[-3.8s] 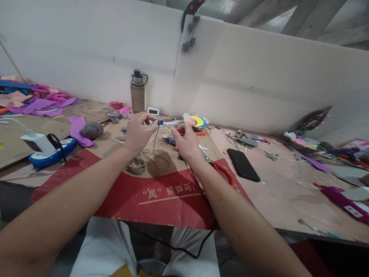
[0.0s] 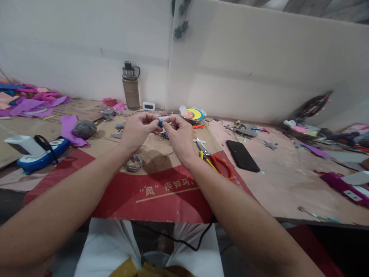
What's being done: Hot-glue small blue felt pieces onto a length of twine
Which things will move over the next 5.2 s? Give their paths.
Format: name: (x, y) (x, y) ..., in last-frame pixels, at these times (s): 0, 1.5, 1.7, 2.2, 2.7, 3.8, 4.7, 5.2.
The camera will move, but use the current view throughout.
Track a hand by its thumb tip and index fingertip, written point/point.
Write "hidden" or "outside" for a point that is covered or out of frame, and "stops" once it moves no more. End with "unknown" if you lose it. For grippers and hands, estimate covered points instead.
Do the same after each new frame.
small blue felt piece: (160, 123) (162, 131) (160, 130) (162, 132) (160, 133) (162, 134) (164, 135) (160, 129)
left hand: (161, 120)/(160, 121) (164, 126)/(161, 129) (161, 126)/(160, 129) (161, 129)/(161, 131) (163, 129)/(161, 131) (165, 128)/(161, 130) (167, 132)/(166, 131) (158, 127)/(159, 128)
right hand: (163, 122)/(163, 125) (163, 127)/(165, 130) (162, 127)/(163, 129) (164, 129)/(166, 132) (163, 129)/(164, 131) (166, 131)/(167, 133) stops

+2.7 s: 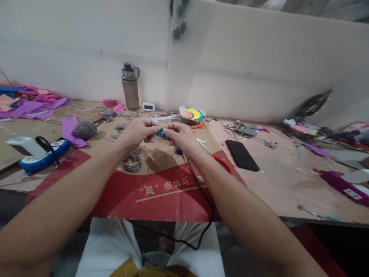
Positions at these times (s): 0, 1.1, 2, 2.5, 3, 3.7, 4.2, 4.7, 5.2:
small blue felt piece: (160, 133) (161, 134) (163, 135) (159, 129) (126, 109) (116, 107) (124, 109) (137, 114) (144, 116)
blue hot glue gun: (164, 136) (164, 136) (164, 136) (164, 136) (164, 136) (164, 136) (174, 138) (182, 123) (177, 117)
left hand: (162, 129)/(161, 131) (164, 128)/(161, 130) (167, 132)/(165, 132) (157, 128)/(158, 129) (124, 107)/(124, 106) (113, 107)/(112, 106) (122, 108)/(120, 107) (135, 111)/(134, 113) (142, 113)/(141, 115)

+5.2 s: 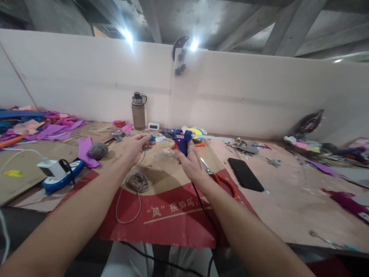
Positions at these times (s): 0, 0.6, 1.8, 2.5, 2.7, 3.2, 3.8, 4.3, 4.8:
blue hot glue gun: (183, 141) (178, 142) stops

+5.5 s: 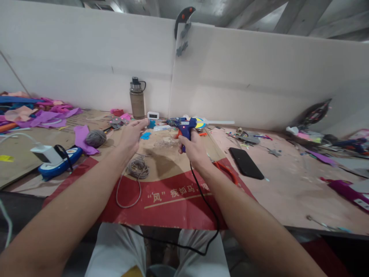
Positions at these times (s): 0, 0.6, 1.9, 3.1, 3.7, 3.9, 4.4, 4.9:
small blue felt piece: (152, 124) (162, 129) (166, 133) (166, 133) (166, 134) stops
loose bundle of twine: (137, 168) (140, 170) (145, 168) stops
left hand: (150, 121)/(148, 123) (159, 130)/(160, 129) (167, 133)/(167, 131) (167, 130)/(166, 132) (167, 131)/(165, 133) (167, 131)/(165, 132) (168, 132)/(166, 133) (170, 133)/(168, 134)

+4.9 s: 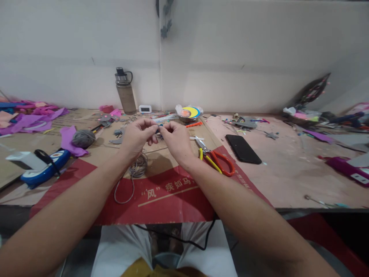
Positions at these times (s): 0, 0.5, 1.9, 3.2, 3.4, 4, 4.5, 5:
small blue felt piece: (158, 129) (155, 127) (158, 132) (158, 135) (157, 136) (159, 133) (160, 136) (157, 133)
left hand: (159, 127)/(157, 127) (155, 122)/(153, 126) (156, 131)/(157, 130) (160, 129)/(158, 133) (160, 129)/(156, 134) (158, 124)/(157, 132) (162, 135)/(162, 136) (157, 131)/(156, 133)

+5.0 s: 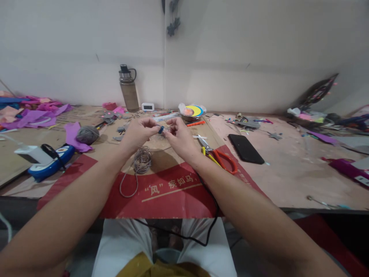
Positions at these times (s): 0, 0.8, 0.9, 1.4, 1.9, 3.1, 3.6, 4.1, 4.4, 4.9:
small blue felt piece: (161, 130) (151, 121) (141, 114) (121, 109) (116, 108) (149, 116) (137, 111) (143, 114) stops
loose bundle of twine: (142, 161) (147, 162) (152, 159) (154, 161) (148, 164) (150, 163) (153, 162) (152, 161) stops
blue hot glue gun: hidden hidden hidden (177, 138) (177, 138) (177, 138) (175, 135) (178, 129) (183, 112) (172, 117)
left hand: (161, 128)/(159, 130) (152, 119)/(151, 120) (142, 112)/(142, 113) (120, 107)/(119, 107) (114, 106)/(113, 106) (145, 115)/(144, 115) (136, 109)/(134, 110) (141, 112)/(140, 113) (142, 112)/(141, 112) (144, 111)/(143, 113)
right hand: (164, 131)/(165, 125) (161, 132)/(163, 130) (160, 131)/(161, 132) (134, 82)/(129, 91) (122, 150)/(129, 161) (147, 145)/(143, 149) (172, 131)/(179, 135) (179, 135)/(179, 138) (177, 124)/(179, 117) (167, 126)/(165, 124)

